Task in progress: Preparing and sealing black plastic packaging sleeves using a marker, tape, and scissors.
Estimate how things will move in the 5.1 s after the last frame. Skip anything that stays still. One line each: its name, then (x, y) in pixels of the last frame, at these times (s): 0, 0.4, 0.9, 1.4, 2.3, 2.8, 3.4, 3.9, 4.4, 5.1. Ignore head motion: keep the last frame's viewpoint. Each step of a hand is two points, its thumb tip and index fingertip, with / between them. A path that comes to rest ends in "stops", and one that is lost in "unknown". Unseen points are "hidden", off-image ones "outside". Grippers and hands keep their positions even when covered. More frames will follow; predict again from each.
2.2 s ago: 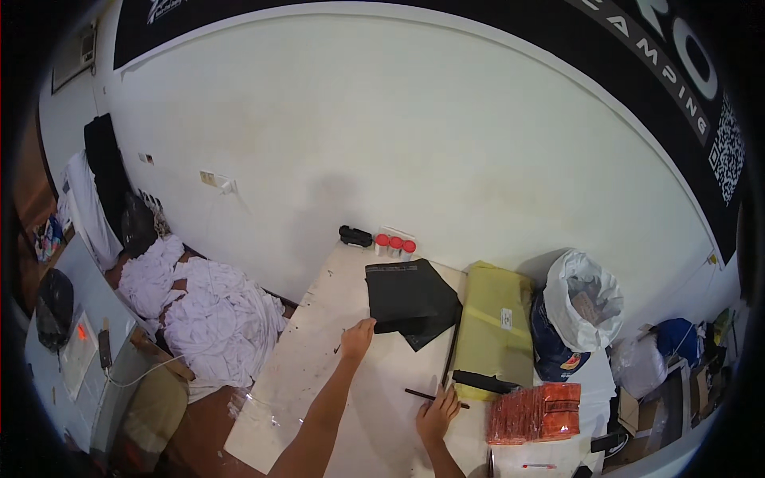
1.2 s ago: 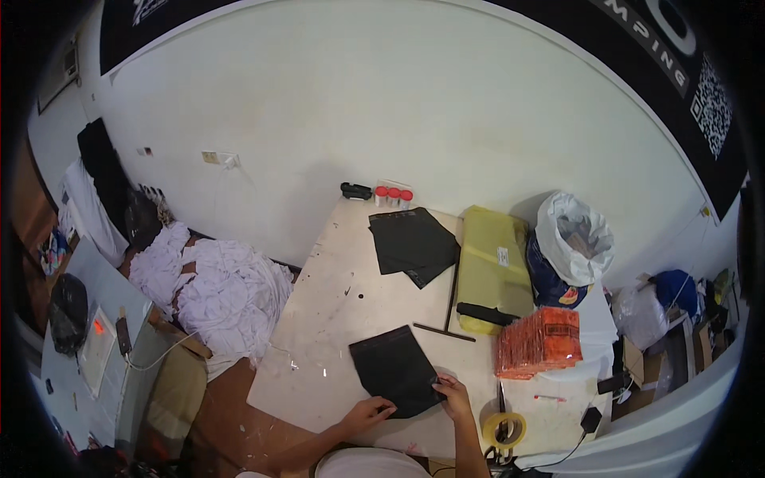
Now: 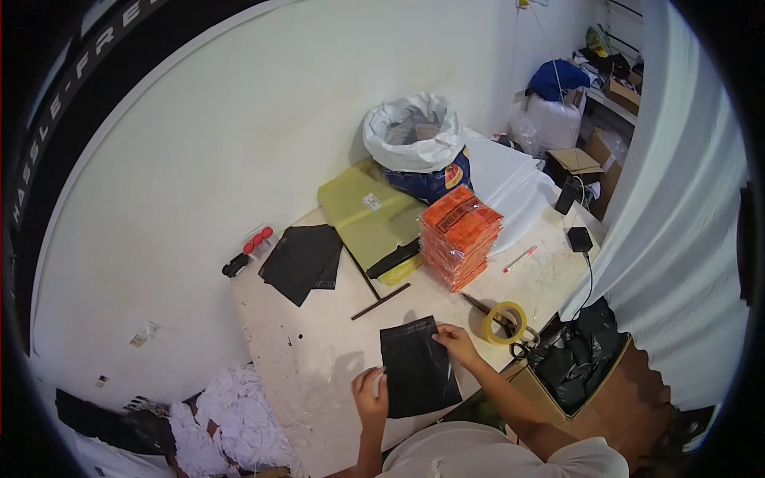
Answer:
black plastic mailer sleeve: (418, 367) (430, 395) (424, 383) (422, 375) (415, 372) (406, 378) (404, 375) (408, 381) stops
left hand: (386, 377)/(381, 367) (422, 356)/(421, 350) (252, 380)/(254, 375) (297, 400)/(291, 396) (360, 342)/(366, 338) (358, 346)/(362, 347) (357, 348)/(359, 343) (365, 361)/(361, 349) (365, 361)/(363, 355) (370, 366)/(369, 361)
right hand: (434, 334)/(433, 332) (428, 361)/(424, 352) (451, 352)/(452, 351) (455, 344)/(453, 342) (434, 325)/(427, 322) (421, 328)/(417, 326) (416, 330)/(413, 322) (424, 332)/(420, 329) (428, 333)/(424, 330) (435, 337)/(431, 335)

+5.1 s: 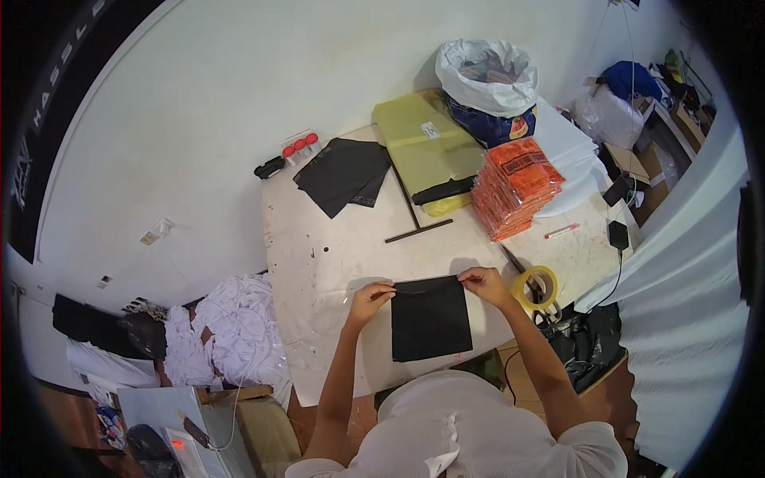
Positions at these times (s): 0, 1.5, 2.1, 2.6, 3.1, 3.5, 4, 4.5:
black plastic mailer sleeve: (430, 319) (434, 318) (434, 320) (431, 310) (431, 313) (417, 301) (392, 304) (399, 299)
orange plastic-wrapped packet: (526, 168) (526, 168) (526, 168) (526, 168) (538, 172) (566, 202) (483, 273) (483, 273)
left hand: (391, 295)/(392, 289) (395, 308)/(398, 301) (415, 311)/(414, 288) (399, 303)/(399, 292) (399, 307)/(398, 298) (444, 343)/(447, 317) (427, 332)/(421, 312) (436, 331)/(433, 309)
right hand: (464, 281)/(460, 278) (466, 294)/(462, 289) (440, 296)/(448, 268) (559, 185)/(569, 189) (574, 173)/(576, 165) (604, 205)/(597, 191) (507, 263)/(518, 242) (445, 315)/(438, 309)

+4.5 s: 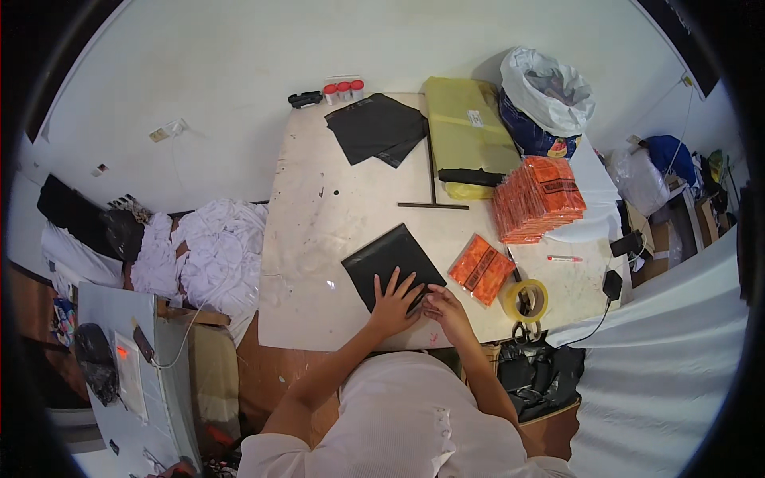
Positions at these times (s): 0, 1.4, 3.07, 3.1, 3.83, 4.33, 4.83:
black plastic mailer sleeve: (392, 265) (406, 272) (401, 287) (401, 284) (409, 248) (477, 262) (481, 263)
orange plastic-wrapped packet: (480, 269) (480, 269) (474, 279) (477, 273) (463, 274) hidden hidden
left hand: (417, 309)/(421, 286) (429, 305)/(425, 293) (386, 259)/(381, 260) (385, 257)/(381, 259) (463, 263)/(458, 255) (419, 287)/(387, 214) (409, 247)/(423, 223)
right hand: (432, 296)/(426, 288) (432, 289)/(450, 269) (480, 265)/(482, 254) (485, 261)/(486, 251) (447, 289)/(441, 276) (486, 263)/(482, 242) (516, 284)/(502, 253)

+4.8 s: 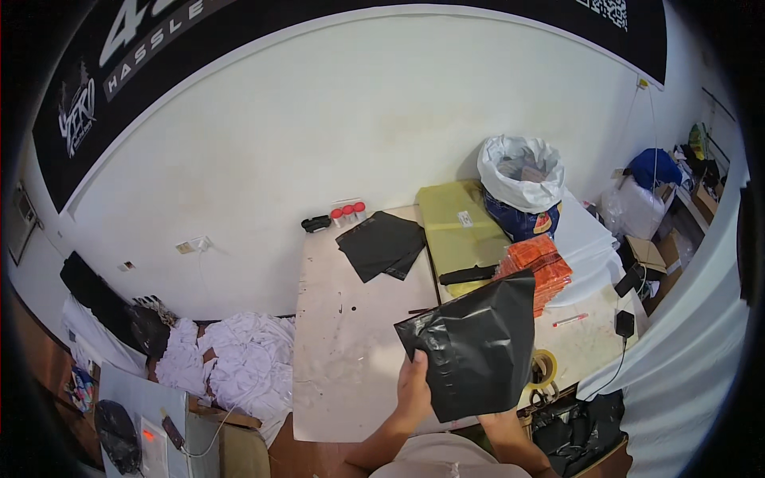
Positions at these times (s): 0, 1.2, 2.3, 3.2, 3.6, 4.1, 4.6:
black plastic mailer sleeve: (472, 349) (447, 325) (441, 360) (443, 387) (444, 396) (444, 409) (441, 413)
left hand: (410, 348)/(422, 327) (385, 340)/(421, 318) (404, 349)/(426, 349) (415, 370)/(423, 374) (415, 383)/(416, 388) (402, 395)/(416, 389) (401, 399)/(410, 399)
right hand: (506, 359)/(491, 337) (494, 326)/(484, 314) (475, 334)/(469, 318) (464, 366)/(461, 367) (469, 378)/(466, 374) (473, 389)/(467, 388) (481, 393)/(470, 394)

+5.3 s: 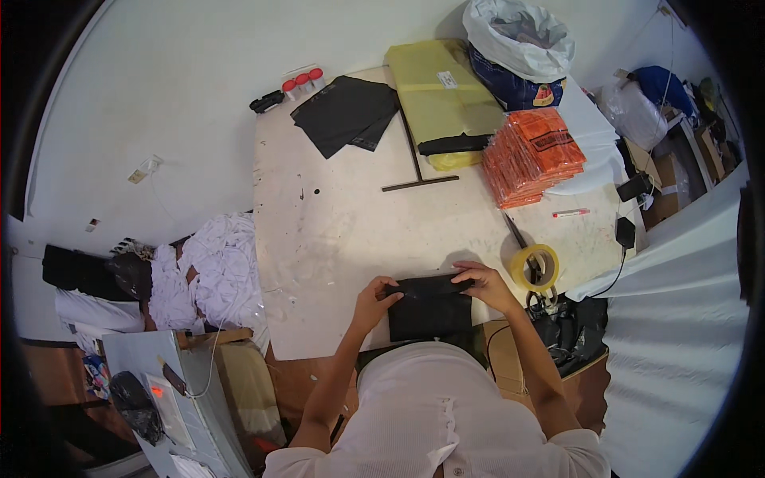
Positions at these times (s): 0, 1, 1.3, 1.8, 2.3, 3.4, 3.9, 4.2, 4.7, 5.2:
black plastic mailer sleeve: (429, 307) (432, 277) (434, 267) (432, 261) (430, 260) (441, 259) (438, 261) (441, 261) (439, 259) (419, 253)
left hand: (399, 292)/(396, 291) (393, 258)/(397, 245) (395, 249)/(399, 236) (394, 243)/(399, 232) (389, 236)/(393, 222) (432, 263)/(431, 242) (433, 262)/(435, 240) (432, 264)/(437, 242) (429, 266)/(440, 252) (418, 260)/(427, 246)
right hand: (467, 293)/(457, 284) (473, 267)/(465, 260) (476, 253)/(468, 245) (467, 250)/(460, 243) (468, 256)/(459, 250) (461, 253)/(457, 239) (448, 254)/(443, 245) (451, 255)/(445, 248) (471, 243)/(466, 237) (413, 193)/(426, 186)

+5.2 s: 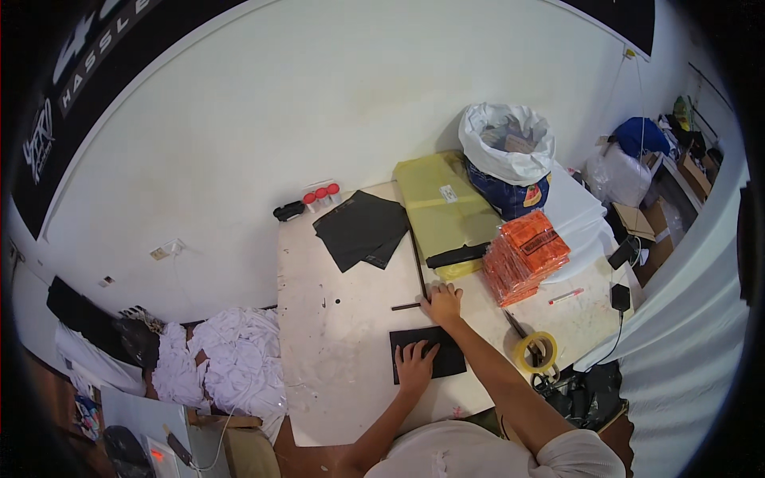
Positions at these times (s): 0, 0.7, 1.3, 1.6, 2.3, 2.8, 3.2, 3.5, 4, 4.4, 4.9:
black plastic mailer sleeve: (430, 353) (432, 353) (437, 357) (436, 351) (462, 365) stops
T-shaped metal bar: (422, 283) (424, 300) (424, 304) (434, 305) stops
roll of yellowish packing tape: (534, 351) (534, 351) (534, 351) (542, 349) (512, 358) (504, 405) (539, 397) stops
large metal scissors: (531, 348) (531, 348) (531, 348) (531, 348) (531, 348) (531, 348) (531, 348) (548, 360) (571, 371) (579, 372) (563, 367)
left hand: (429, 358)/(437, 345) (430, 356)/(437, 341) (430, 356)/(439, 343) (434, 356)/(438, 346) (496, 359)/(502, 346) (475, 319)/(476, 318) (522, 326)/(527, 307) (532, 325)/(543, 303) (536, 311)/(545, 292) (537, 303)/(546, 286) (533, 302)/(545, 288)
right hand: (422, 299)/(433, 292) (422, 317)/(431, 316) (426, 320)/(435, 316) (495, 351)/(499, 339) (499, 376)/(502, 370) (480, 428)/(489, 420) (506, 409)/(509, 401) (539, 378)/(545, 363) (568, 397)/(578, 374) (576, 401)/(588, 371) (561, 383)/(565, 362)

